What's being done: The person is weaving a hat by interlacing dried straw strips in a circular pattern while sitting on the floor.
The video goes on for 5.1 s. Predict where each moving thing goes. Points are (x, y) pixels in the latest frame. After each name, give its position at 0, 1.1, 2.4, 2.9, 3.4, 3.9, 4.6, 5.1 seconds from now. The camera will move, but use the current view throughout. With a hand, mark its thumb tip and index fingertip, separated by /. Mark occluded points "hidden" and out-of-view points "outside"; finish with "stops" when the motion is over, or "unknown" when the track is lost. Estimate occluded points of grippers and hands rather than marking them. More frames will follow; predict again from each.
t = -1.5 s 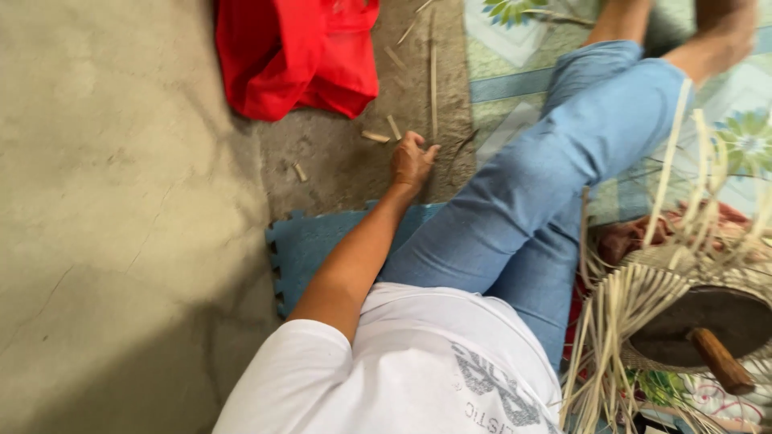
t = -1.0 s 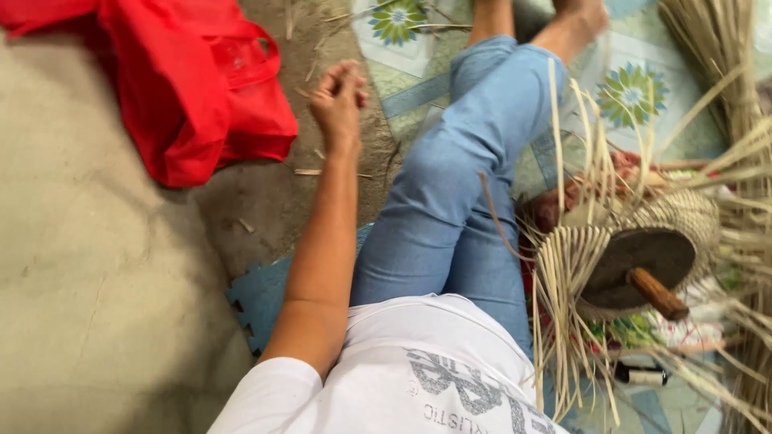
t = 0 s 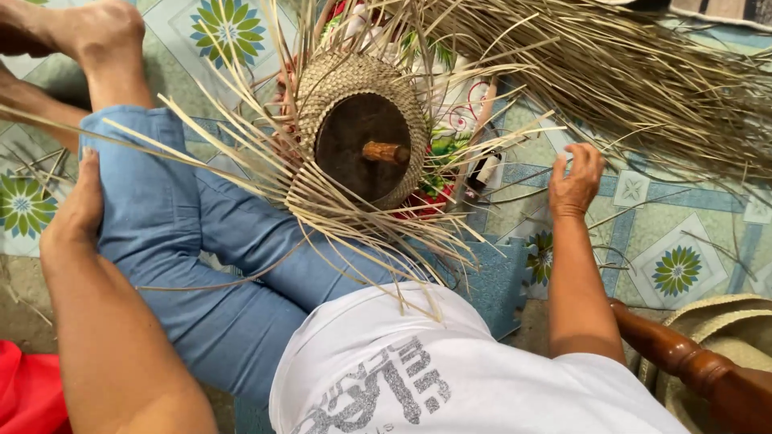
single dried straw strip: hidden hidden (614, 84) (628, 68) (727, 121) (493, 198) (212, 211) (218, 217)
left hand: (85, 152)/(92, 169) (59, 161)/(67, 186) (72, 161)/(78, 190) (72, 158)/(78, 189) (74, 154)/(78, 189) (421, 214)/(432, 190) outside (27, 315)/(36, 305)
right hand: (561, 157)/(565, 151) (557, 85)/(560, 79) (624, 74)/(648, 68) (638, 61)/(636, 55) (762, 124)/(747, 112) (537, 189)/(533, 202) unknown

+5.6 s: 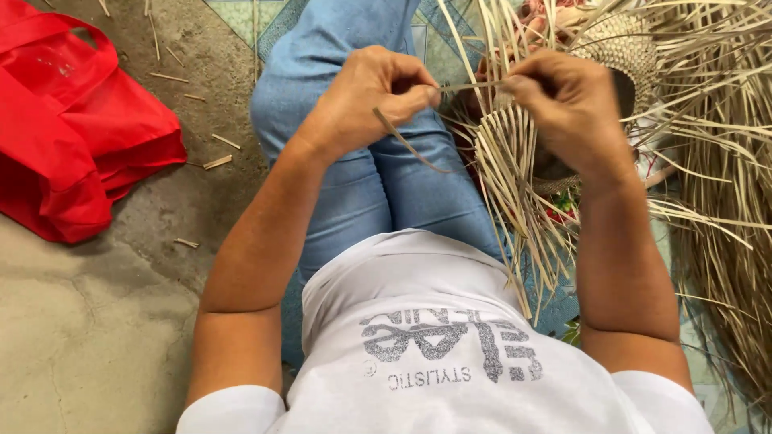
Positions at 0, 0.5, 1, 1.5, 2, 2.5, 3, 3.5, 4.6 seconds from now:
partly woven straw hat on wooden mold: (591, 72) (591, 72) (582, 83) (576, 72) (560, 67) (568, 67) (574, 74) (571, 94) (573, 85)
single dried straw strip: (495, 83) (544, 98) (511, 95) (497, 96) (486, 98) (492, 97) (502, 95) (586, 71) (594, 76)
left hand: (431, 100)/(430, 109) (452, 76)/(448, 103) (484, 116)/(483, 119) (437, 136)/(430, 141) (378, 157)/(378, 158) (434, 115)/(433, 111) (467, 104)/(472, 97) (474, 106)/(476, 108) (476, 103)/(479, 105)
right hand: (507, 87)/(504, 85) (574, 104)/(570, 95) (529, 88)/(536, 88) (517, 89)/(525, 88) (513, 91)/(521, 84) (509, 101)/(514, 94) (515, 94)/(520, 91) (604, 56)/(610, 53) (505, 133)/(492, 115)

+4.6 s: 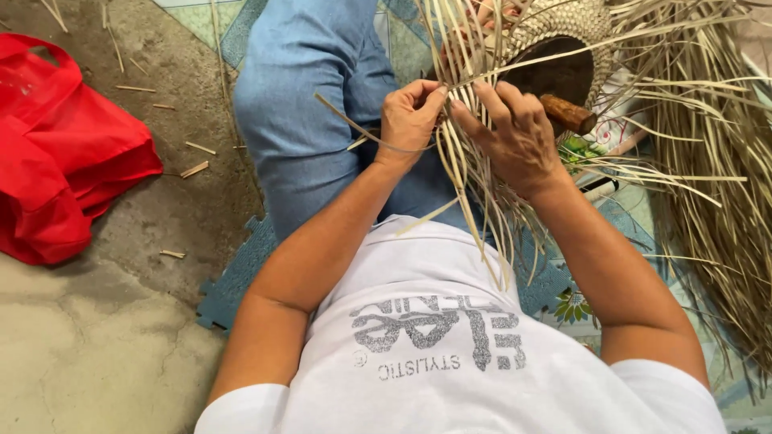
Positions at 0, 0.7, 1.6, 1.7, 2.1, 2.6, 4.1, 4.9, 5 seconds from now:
partly woven straw hat on wooden mold: (537, 66) (542, 61) (542, 62) (526, 72) (543, 56) (545, 51) (550, 59) stops
single dried straw strip: (555, 55) (559, 53) (554, 52) (516, 65) (562, 56) (557, 41) hidden hidden hidden
left hand: (441, 93)/(445, 95) (441, 94)/(448, 96) (442, 94)/(449, 93) (441, 95)/(446, 95) (444, 97)/(449, 97) (446, 102)/(455, 92) (450, 96)/(454, 95) (458, 87)/(459, 101) (456, 89)/(459, 101)
right hand: (473, 121)/(457, 104) (494, 100)/(476, 75) (487, 139)/(486, 136) (497, 119)/(515, 104) (467, 110)/(458, 99) (448, 85)/(453, 82) (444, 50)/(448, 48) (463, 68)/(459, 71) (461, 52)/(458, 53)

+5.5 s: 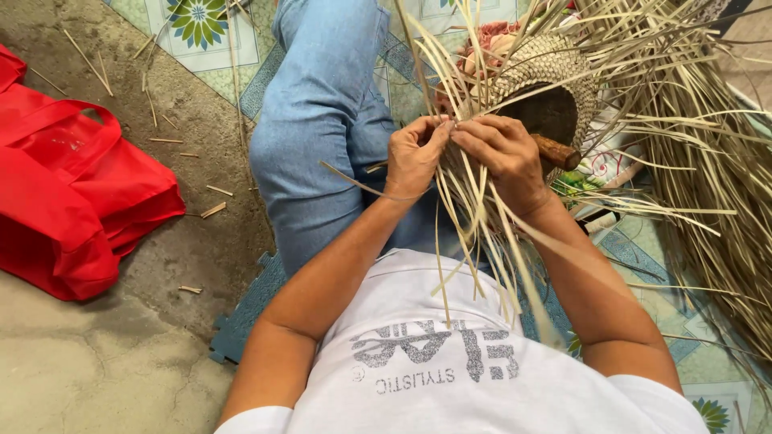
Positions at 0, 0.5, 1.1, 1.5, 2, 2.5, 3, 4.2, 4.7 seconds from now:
partly woven straw hat on wooden mold: (531, 99) (531, 101) (537, 97) (538, 98) (552, 104) (537, 99) (557, 102) stops
single dried straw strip: (537, 90) (539, 95) (555, 89) (550, 90) (553, 87) (556, 85) hidden (587, 91) (583, 90)
left hand: (450, 123)/(451, 130) (453, 121)/(451, 140) (455, 126)/(456, 117) (459, 121)/(457, 119) (465, 131)/(464, 139) (462, 125)/(466, 118) (475, 129)/(474, 129) (484, 126)/(484, 124) (487, 126)/(487, 126)
right hand: (458, 142)/(452, 136) (461, 149)/(458, 146) (463, 123)/(464, 115) (467, 130)/(465, 125) (456, 111)/(466, 99) (473, 133)/(471, 121) (475, 95)/(478, 95) (498, 103)/(502, 100) (492, 120)/(498, 116)

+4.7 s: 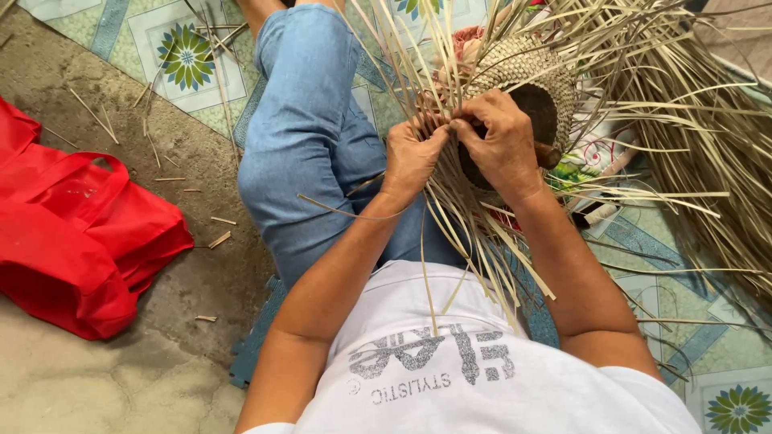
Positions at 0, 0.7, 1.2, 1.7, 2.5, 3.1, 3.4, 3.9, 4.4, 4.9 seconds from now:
single dried straw strip: (537, 77) (537, 94) (535, 94) (538, 92) (541, 87) (537, 85) (538, 85) (539, 86) (541, 89) hidden
right hand: (454, 120)/(458, 115) (457, 143)/(454, 142) (456, 145)/(452, 142) (450, 95)/(450, 93) (460, 113)/(457, 108) (462, 111)/(462, 108) (455, 101)/(458, 97) (460, 116)/(459, 109) (466, 126)/(459, 122) (457, 95)/(459, 96)

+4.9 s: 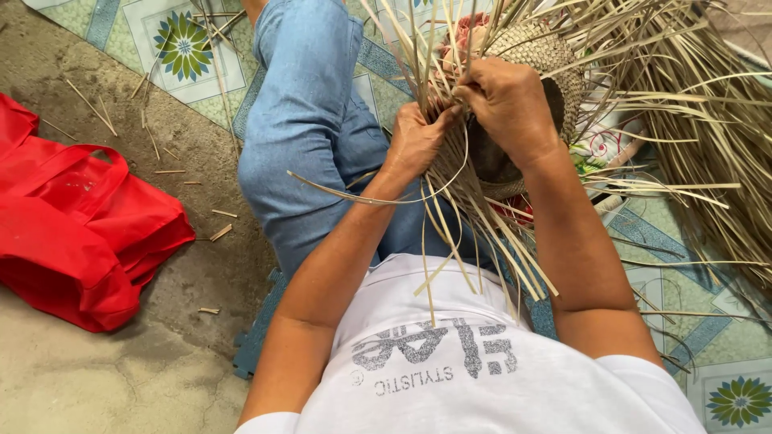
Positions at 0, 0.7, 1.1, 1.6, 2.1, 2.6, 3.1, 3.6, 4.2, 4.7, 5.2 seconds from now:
partly woven straw hat on wooden mold: (519, 84) (514, 80) (514, 85) (517, 102) (532, 130) (527, 136) (533, 133) (534, 122) (538, 122) (526, 125) (514, 101)
single dried straw strip: hidden hidden (592, 115) (547, 126) (609, 246) (597, 293) (626, 316) (674, 307) (673, 330) (596, 164) (513, 110)
left hand: (458, 108)/(459, 117) (461, 105)/(460, 102) (461, 104)/(460, 101) (468, 105)/(462, 108) (473, 107)/(465, 117) (468, 108)/(460, 116) (468, 116)/(460, 113) (463, 144)/(446, 122) (465, 144)/(447, 124) (433, 134)/(434, 137) (419, 153)/(418, 143)
right hand: (461, 86)/(464, 87) (482, 100)/(491, 87) (476, 115)/(483, 115) (486, 155)/(487, 153) (634, 273)/(626, 263) (617, 303)/(602, 308) (636, 307)/(622, 300) (692, 305)/(692, 321) (731, 322)/(738, 324) (618, 170)/(640, 162) (470, 126)/(472, 122)

